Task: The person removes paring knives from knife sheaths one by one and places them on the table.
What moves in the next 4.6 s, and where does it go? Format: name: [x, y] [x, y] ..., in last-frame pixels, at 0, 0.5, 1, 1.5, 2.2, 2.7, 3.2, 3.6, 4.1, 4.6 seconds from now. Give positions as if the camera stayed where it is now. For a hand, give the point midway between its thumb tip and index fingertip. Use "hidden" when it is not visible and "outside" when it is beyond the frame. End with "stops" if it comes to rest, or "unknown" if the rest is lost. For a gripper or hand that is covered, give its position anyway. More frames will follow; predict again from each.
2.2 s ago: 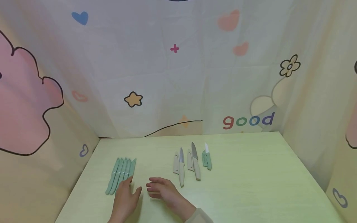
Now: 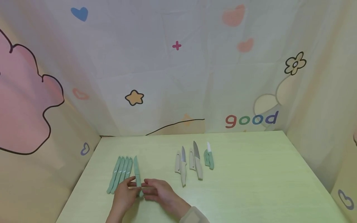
mint green paring knife with white blade: [138, 178] [148, 178] [156, 177] [163, 177] [176, 176] [184, 175] [190, 176] [193, 177] [196, 176] [196, 178]
mint green knife sheath: [136, 165] [146, 164] [155, 163] [162, 162] [174, 161] [184, 159] [189, 161] [192, 161] [195, 161] [195, 163]
left hand: [141, 177] [153, 177] [160, 176] [167, 176] [179, 175] [186, 173] [191, 174] [194, 175] [196, 175] [196, 171]
right hand: [149, 177] [153, 178] [159, 178] [165, 177] [177, 176] [185, 174] [190, 174] [193, 175] [195, 175] [196, 176]

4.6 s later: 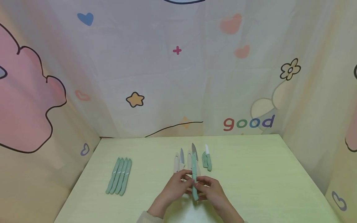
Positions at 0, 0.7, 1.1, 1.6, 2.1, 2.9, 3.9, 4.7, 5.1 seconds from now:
left hand: [194, 172] [193, 165] [193, 165] [192, 165] [193, 165] [193, 165] [193, 164] stops
right hand: [194, 177] [194, 181] [194, 181] [193, 182] stops

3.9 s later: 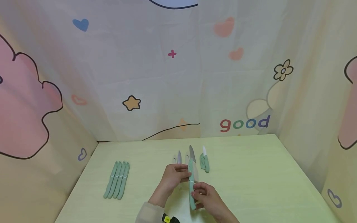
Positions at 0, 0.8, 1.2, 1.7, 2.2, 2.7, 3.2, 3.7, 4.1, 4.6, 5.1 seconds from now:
mint green paring knife with white blade: [192, 185] [191, 185] [191, 186] [190, 187] [191, 188] [190, 190] [190, 191] [188, 192] [189, 190] [190, 184] [192, 177]
mint green knife sheath: [191, 169] [190, 168] [190, 166] [189, 166] [189, 165] [189, 164] [186, 162] [181, 160] [181, 160] [183, 167] [187, 174]
left hand: [190, 166] [190, 164] [189, 163] [188, 163] [188, 162] [188, 161] [186, 160] [182, 157] [181, 158] [183, 164] [186, 170]
right hand: [191, 185] [191, 186] [190, 186] [190, 187] [191, 189] [190, 191] [190, 193] [189, 193] [190, 190] [191, 183] [192, 177]

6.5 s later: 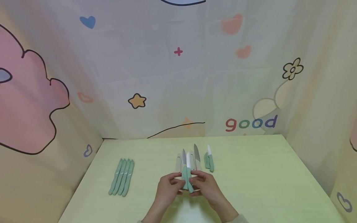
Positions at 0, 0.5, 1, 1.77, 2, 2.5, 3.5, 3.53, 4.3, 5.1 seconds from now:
mint green paring knife with white blade: [189, 172] [181, 170] [173, 171] [168, 172] [168, 172] [168, 172] [168, 168] stops
mint green knife sheath: [185, 177] [177, 175] [169, 174] [163, 174] [163, 174] [164, 172] stops
left hand: [185, 173] [178, 173] [171, 174] [165, 172] [165, 172] [165, 170] [165, 167] [165, 167] [157, 170] [137, 177]
right hand: [190, 171] [181, 175] [176, 175] [170, 175] [170, 175] [168, 177] [169, 175] [169, 175] [164, 171] [148, 182]

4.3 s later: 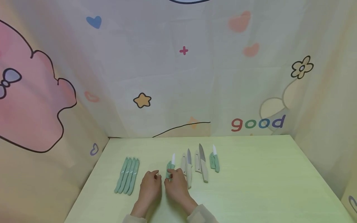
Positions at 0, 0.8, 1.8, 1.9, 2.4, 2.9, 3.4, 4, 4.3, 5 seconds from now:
mint green paring knife with white blade: [134, 177] [134, 177] [139, 178] [140, 179] [141, 179] [141, 182] [146, 180] [156, 176] [163, 176] [181, 176]
mint green knife sheath: [137, 165] [137, 165] [141, 167] [142, 168] [142, 168] [141, 171] [145, 167] [155, 163] [162, 162] [180, 161]
left hand: [161, 169] [142, 176] [142, 180] [142, 180] [142, 179] [143, 180] [149, 177] [160, 174] [166, 174] [182, 174]
right hand: [169, 170] [153, 182] [147, 183] [148, 183] [147, 183] [150, 183] [154, 179] [160, 177] [165, 176] [182, 176]

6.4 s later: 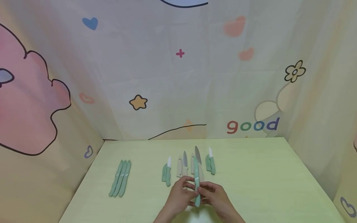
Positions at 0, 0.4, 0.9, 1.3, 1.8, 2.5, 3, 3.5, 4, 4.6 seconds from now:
mint green paring knife with white blade: [197, 182] [199, 183] [200, 184] [199, 185] [198, 187] [197, 187] [197, 186] [198, 188] [198, 189] [198, 192]
left hand: [197, 181] [199, 182] [199, 179] [196, 169] [195, 166] [195, 165] stops
right hand: [197, 181] [198, 182] [199, 182] [199, 184] [198, 186] [197, 186] [197, 187] [197, 188] [197, 190] [197, 192]

